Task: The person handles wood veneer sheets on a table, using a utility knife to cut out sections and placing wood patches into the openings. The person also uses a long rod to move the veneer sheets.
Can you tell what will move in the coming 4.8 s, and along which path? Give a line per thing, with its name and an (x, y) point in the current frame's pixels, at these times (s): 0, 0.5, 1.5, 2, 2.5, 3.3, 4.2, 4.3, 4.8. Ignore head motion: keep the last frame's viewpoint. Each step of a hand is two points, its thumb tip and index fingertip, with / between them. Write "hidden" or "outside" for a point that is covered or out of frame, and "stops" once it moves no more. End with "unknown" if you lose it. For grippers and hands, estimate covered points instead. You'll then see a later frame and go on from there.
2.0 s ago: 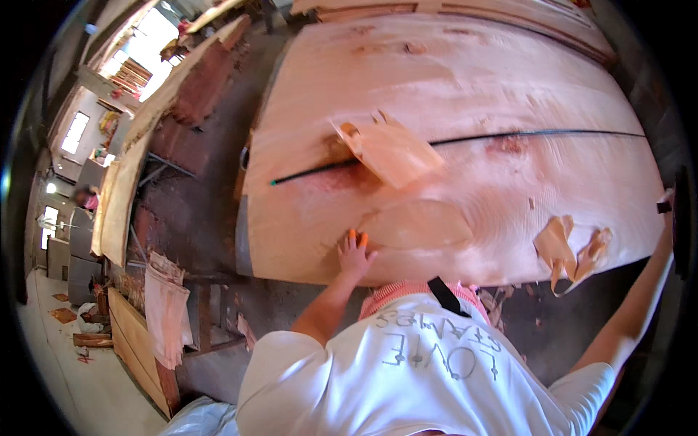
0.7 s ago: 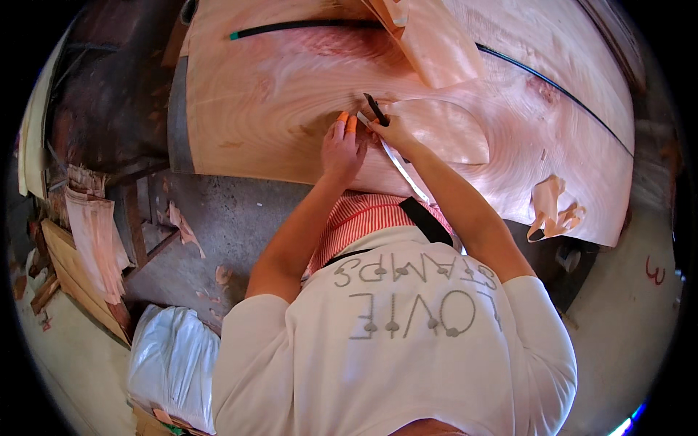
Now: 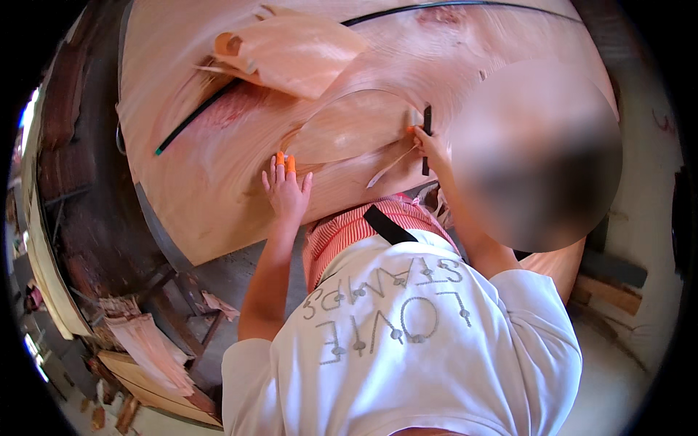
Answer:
black utility knife: (426, 136) (429, 138) (404, 123) (373, 108) (401, 100) (399, 164) (462, 226) (467, 220) (519, 181)
white tape strip: (390, 167) (424, 139) (383, 117) (358, 107) (369, 125) (385, 153) (385, 142) stops
left hand: (309, 176)/(289, 157) (416, 146)/(418, 128) (340, 115)/(336, 95) (342, 112)/(349, 103) (347, 110)/(350, 98) (378, 179)/(383, 156) (349, 185)/(347, 160) stops
right hand: (414, 127)/(409, 131) (420, 130)/(418, 138) (390, 120)/(384, 126) (359, 103)/(359, 111) (397, 116)/(399, 122) (393, 170)/(394, 171) (450, 236)/(451, 236) (458, 229)/(457, 228) (517, 171)/(515, 168)

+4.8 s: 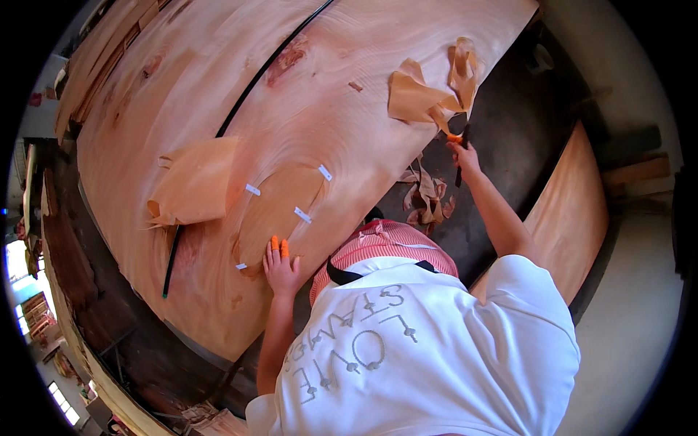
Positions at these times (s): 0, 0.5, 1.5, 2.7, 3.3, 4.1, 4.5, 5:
black utility knife: (462, 150) (455, 101) (446, 50) (488, 101) (479, 68) (469, 80) (452, 91) (458, 99)
large wood veneer sheet: (273, 120) (273, 120) (273, 120) (273, 120) (341, 114) (299, 100) (292, 120) (327, 106)
long black rod: (240, 101) (240, 101) (240, 101) (240, 101) (240, 101) (240, 101) (337, 151) (324, 120)
veneer scrap with cut-out holes: (434, 93) (430, 82) (415, 99) stops
left hand: (297, 259)/(283, 242) (304, 251)/(281, 241) (333, 187)/(318, 182) (420, 193)/(394, 191) (393, 182)/(367, 181) (300, 227)/(304, 232) (260, 253)/(278, 247) (228, 242)/(239, 235)
right hand: (454, 142)/(451, 140) (446, 95)/(443, 95) (450, 51)/(443, 46) (487, 97)/(482, 84) (480, 70)/(478, 58) (464, 82)/(462, 77) (449, 93)/(447, 87) (449, 99)/(444, 98)

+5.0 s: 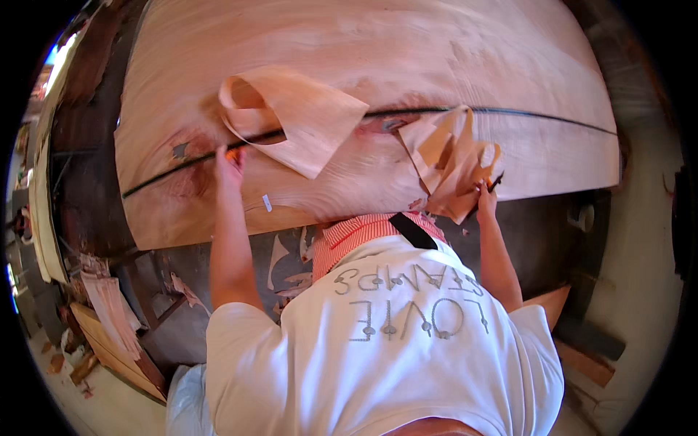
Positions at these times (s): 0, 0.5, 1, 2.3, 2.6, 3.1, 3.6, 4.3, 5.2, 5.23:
black utility knife: (492, 187) (499, 178) (514, 155) (471, 221) (476, 218) (519, 190) (545, 179) (573, 157) (509, 144) (502, 144)
large wood veneer sheet: (371, 98) (371, 98) (371, 98) (371, 98) (371, 98) (384, 102) (376, 111) stops
long black rod: (376, 113) (418, 82) stops
curled veneer piece: (297, 114) (297, 114) (297, 114) (297, 114) (297, 114) (297, 114) (300, 83) (290, 75) stops
veneer scrap with cut-out holes: (453, 161) (447, 159) (456, 152) (450, 156) (453, 148) (476, 141) (474, 133) (498, 115) (173, 108) (144, 111)
left hand: (222, 146)/(234, 146) (365, 144)/(366, 138) (435, 154)/(434, 156) (372, 164)/(363, 136) (372, 168)/(363, 139) (368, 183)/(362, 151) (326, 128)/(318, 111) (437, 98)/(436, 65) (117, 130)/(113, 135) (102, 146)/(94, 157)
right hand: (485, 181)/(482, 177) (490, 170)/(485, 163) (503, 148)/(495, 142) (464, 215)/(456, 212) (479, 202)/(476, 197) (510, 177)/(514, 174) (533, 168)/(537, 167) (549, 142)/(554, 139) (500, 131)/(493, 127) (493, 133)/(486, 130)

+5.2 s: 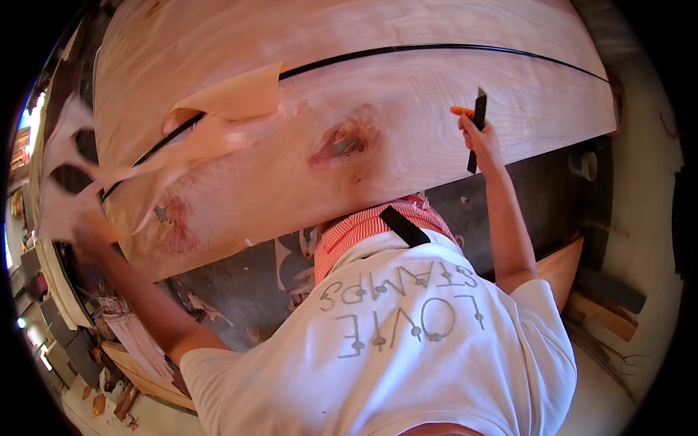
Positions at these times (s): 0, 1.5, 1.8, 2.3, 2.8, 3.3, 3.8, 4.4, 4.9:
black utility knife: (477, 129) (377, 141) (342, 157) (353, 161) (406, 116) (335, 130) (372, 125) (417, 157) (397, 117)
veneer scrap with cut-out holes: (115, 169) (295, 113) (289, 117) (293, 117) (293, 120) (284, 116) (297, 110) (299, 115) (302, 117)
left hand: (86, 220)/(82, 230) (316, 147)/(302, 128) (312, 151)/(304, 130) (324, 149)/(314, 132) (328, 153)/(313, 133) (329, 152)/(315, 132) (339, 149)/(338, 130) (335, 151)/(334, 132) unknown
right hand: (464, 118)/(455, 114) (376, 150)/(373, 141) (358, 168)/(348, 157) (376, 170)/(358, 157) (421, 106)/(398, 121) (350, 119)/(325, 142) (388, 127)/(375, 116) (416, 163)/(415, 149) (385, 124)/(391, 120)

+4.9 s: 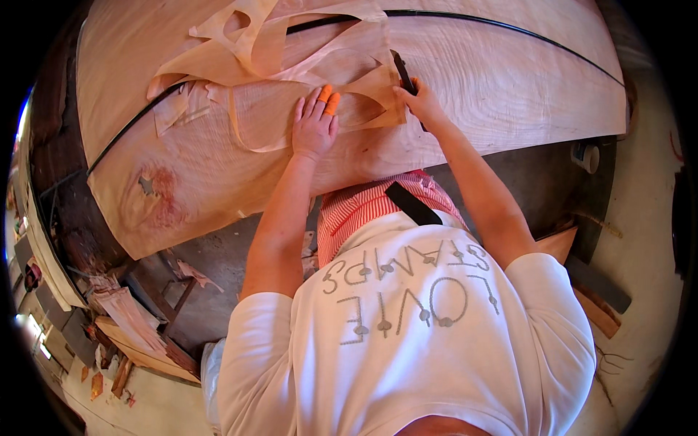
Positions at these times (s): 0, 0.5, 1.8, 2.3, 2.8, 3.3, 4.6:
black utility knife: (407, 84) (384, 111) (389, 103) (456, 136) (476, 220) (433, 105) (360, 102)
small leaf-shaped veneer patch: (358, 106) (349, 103) (348, 110) (345, 107) (351, 101) (339, 103) (340, 110)
white tape strip: hidden hidden hidden hidden (456, 226) (403, 106) (346, 115)
right hand: (394, 90)/(399, 87) (384, 91)/(367, 90) (389, 90)/(373, 93) (449, 143)/(444, 143) (473, 235)/(475, 230) (419, 116)/(416, 116) (355, 118)/(356, 114)

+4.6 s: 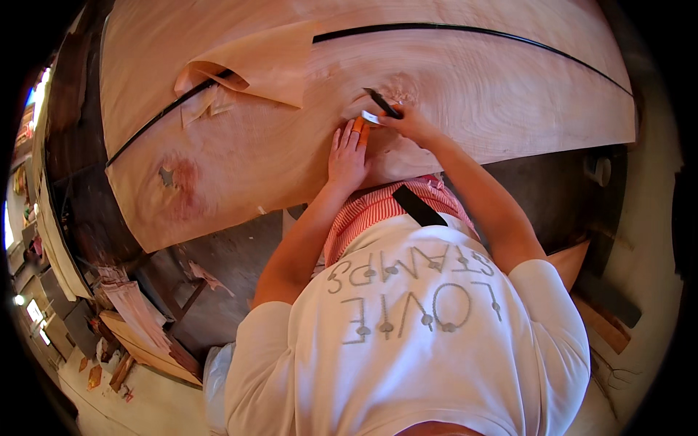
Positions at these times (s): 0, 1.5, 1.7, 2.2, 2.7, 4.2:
black utility knife: (385, 106) (378, 85) (404, 71) (402, 113) (390, 114) (443, 90)
small leaf-shaped veneer patch: (365, 113) (382, 112) (386, 110) (376, 111) (374, 113) (378, 108)
white tape strip: (371, 118) hidden hidden (393, 121) (385, 126) (394, 124)
left hand: (372, 155)/(366, 129) (381, 129)/(370, 98) (384, 129)/(374, 94) (378, 154)/(368, 122) (382, 152)/(371, 123) (237, 131)/(212, 130)
right hand: (380, 121)/(380, 118) (379, 100)/(387, 96) (406, 83)/(410, 82) (398, 126)/(395, 125) (390, 128)/(391, 117) (440, 95)/(437, 82)

